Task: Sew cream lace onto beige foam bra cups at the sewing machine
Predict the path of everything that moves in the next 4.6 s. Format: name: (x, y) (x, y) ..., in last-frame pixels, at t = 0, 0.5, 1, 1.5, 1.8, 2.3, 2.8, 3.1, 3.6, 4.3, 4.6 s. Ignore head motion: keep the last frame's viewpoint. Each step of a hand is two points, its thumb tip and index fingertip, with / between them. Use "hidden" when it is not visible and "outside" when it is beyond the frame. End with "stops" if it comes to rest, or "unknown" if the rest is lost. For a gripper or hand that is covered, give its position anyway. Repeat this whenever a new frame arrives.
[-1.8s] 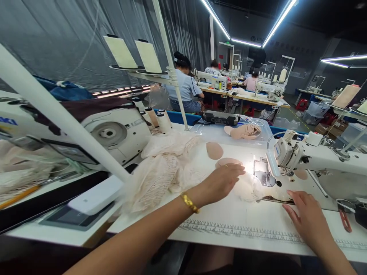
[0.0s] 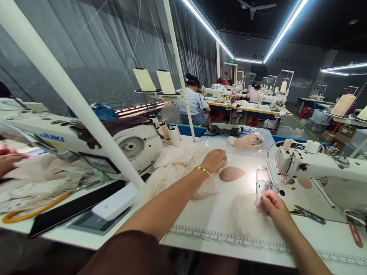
cream lace piece: (251, 215) (252, 221) (245, 239) (240, 179) (242, 180) (239, 182) (240, 183) (239, 183) (240, 182) (250, 175) (250, 174)
beige foam bra cup: (221, 159) (249, 201) (247, 231) (245, 183) (249, 183) (249, 185) (250, 185) (249, 185) (250, 185) (263, 192) (263, 192)
left hand: (227, 158)/(226, 156) (247, 197)/(249, 189) (254, 238)/(260, 216) (238, 192)/(238, 196) (253, 199)/(252, 205) (257, 197)/(254, 203) (259, 198)/(257, 206) (261, 199)/(258, 204) (263, 199)/(261, 204) (264, 192)/(263, 195) (266, 192)/(265, 194)
right hand: (262, 193)/(262, 203) (259, 198)/(259, 202) (262, 219)/(257, 223) (263, 198)/(255, 199) (269, 200)/(260, 201) (277, 202)/(266, 203) (277, 203)/(266, 203) (277, 203)/(268, 206) (277, 202)/(267, 202) (277, 197)/(271, 197) (279, 199)/(270, 198)

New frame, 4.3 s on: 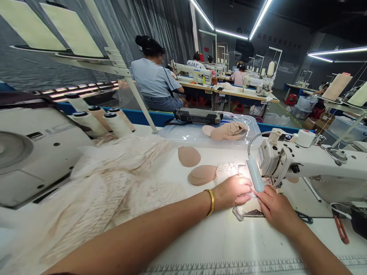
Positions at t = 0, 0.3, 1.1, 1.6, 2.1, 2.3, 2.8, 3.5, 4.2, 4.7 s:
cream lace piece: (231, 175) (231, 174) (246, 202) (218, 229) (228, 244) (225, 245) (233, 238) (234, 232) (252, 232) (255, 227)
beige foam bra cup: (245, 197) (246, 197) (247, 204) (225, 231) (229, 249) (227, 249) (235, 240) (238, 242) (251, 207) (254, 205)
left hand: (248, 194)/(246, 198) (249, 195)/(249, 198) (235, 206)/(245, 206) (201, 274)/(212, 266) (212, 214)/(223, 224) (222, 225)/(227, 222) (223, 218)/(228, 220) (232, 253)/(244, 238) (241, 223)/(239, 232) (242, 219)/(242, 227)
right hand: (262, 199)/(255, 200) (265, 201)/(255, 200) (251, 206)/(247, 194) (242, 230)/(243, 211) (240, 249)/(251, 215) (241, 245)/(251, 214) (247, 238)/(256, 212) (248, 260)/(258, 210) (266, 201)/(255, 211) (266, 198)/(255, 201)

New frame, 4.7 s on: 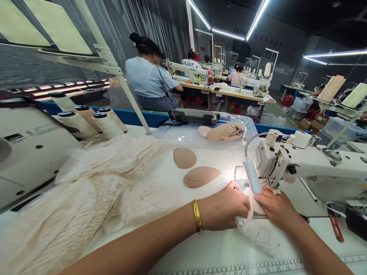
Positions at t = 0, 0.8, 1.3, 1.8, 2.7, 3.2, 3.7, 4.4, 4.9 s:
cream lace piece: (252, 229) (252, 220) (251, 217) (253, 205) (248, 190) (250, 202) (251, 198) stops
beige foam bra cup: (251, 206) (254, 204) (251, 200) (253, 200) (250, 193) (251, 206) (253, 201) stops
left hand: (239, 221)/(239, 230) (239, 212)/(236, 216) (233, 203)/(234, 212) (241, 197)/(237, 206) (245, 208)/(242, 203) (236, 216)/(238, 214) (236, 200)/(241, 204) (237, 197)/(237, 206) (237, 197)/(239, 205)
right hand: (263, 199)/(252, 202) (266, 199)/(255, 200) (258, 213)/(253, 221) (266, 201)/(257, 204) (268, 199)/(258, 194) (267, 200)/(259, 204) unknown

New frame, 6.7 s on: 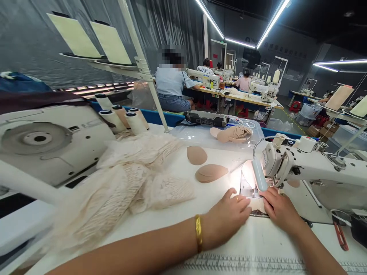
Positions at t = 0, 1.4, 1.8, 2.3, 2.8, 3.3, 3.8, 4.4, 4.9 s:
cream lace piece: (168, 191) (221, 234) (228, 224) (227, 220) (223, 243) (234, 191) (231, 181) (227, 182) (232, 179)
beige foam bra cup: (211, 173) (211, 173) (216, 174) (219, 175) (223, 231) (240, 194) (242, 188) (239, 189) (249, 200)
left hand: (241, 213)/(243, 215) (221, 221)/(220, 215) (209, 185)/(216, 180) (215, 175)/(214, 177) (235, 231)/(244, 201) (228, 200)/(227, 204) (239, 203)/(237, 209) (249, 205)/(244, 208) (251, 201)/(246, 202)
right hand: (267, 198)/(260, 200) (238, 216)/(241, 223) (246, 200)/(245, 209) (250, 200)/(245, 205) (237, 224)/(237, 227) (258, 209)/(244, 209) (261, 201)/(251, 204) (263, 204)/(253, 203) (265, 202)/(255, 201)

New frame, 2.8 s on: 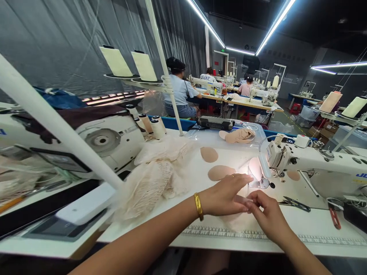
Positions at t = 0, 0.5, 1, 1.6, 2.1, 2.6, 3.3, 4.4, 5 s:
cream lace piece: (236, 218) (243, 180) (239, 174) (236, 175) (240, 173) (242, 167) (242, 166) (241, 197) (246, 206)
beige foam bra cup: (236, 210) (248, 182) (248, 180) (246, 181) (255, 190) (255, 191) (255, 190) (245, 196) (248, 207)
left hand: (246, 207)/(252, 187) (239, 186)/(238, 189) (247, 192)/(246, 196) (255, 193)/(251, 196) (257, 190)/(253, 191) (257, 187)/(255, 187) (256, 184)/(255, 185) (226, 210)/(228, 207) (235, 197)/(237, 193)
right hand: (247, 202)/(247, 206) (263, 191)/(252, 191) (265, 190)/(257, 193) (267, 192)/(259, 192) (268, 191)/(260, 191) (269, 191)/(261, 189) (269, 191)/(262, 189) (253, 195)/(254, 187) (260, 222)/(253, 219)

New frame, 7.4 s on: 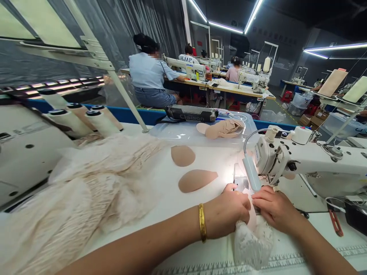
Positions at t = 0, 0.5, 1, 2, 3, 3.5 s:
cream lace piece: (252, 239) (255, 234) (255, 234) (256, 232) (250, 218) (249, 210)
beige foam bra cup: (252, 216) (254, 210) (254, 209) (255, 208) (253, 198) (250, 193)
left hand: (237, 222)/(241, 231) (233, 218)/(245, 225) (233, 218)/(246, 223) (234, 217)/(247, 223) (236, 201)/(237, 205) (232, 196)/(236, 200)
right hand: (263, 204)/(251, 207) (263, 198)/(254, 198) (262, 197)/(253, 194) (264, 196)/(254, 192) (263, 197)/(253, 194) (267, 196)/(259, 198)

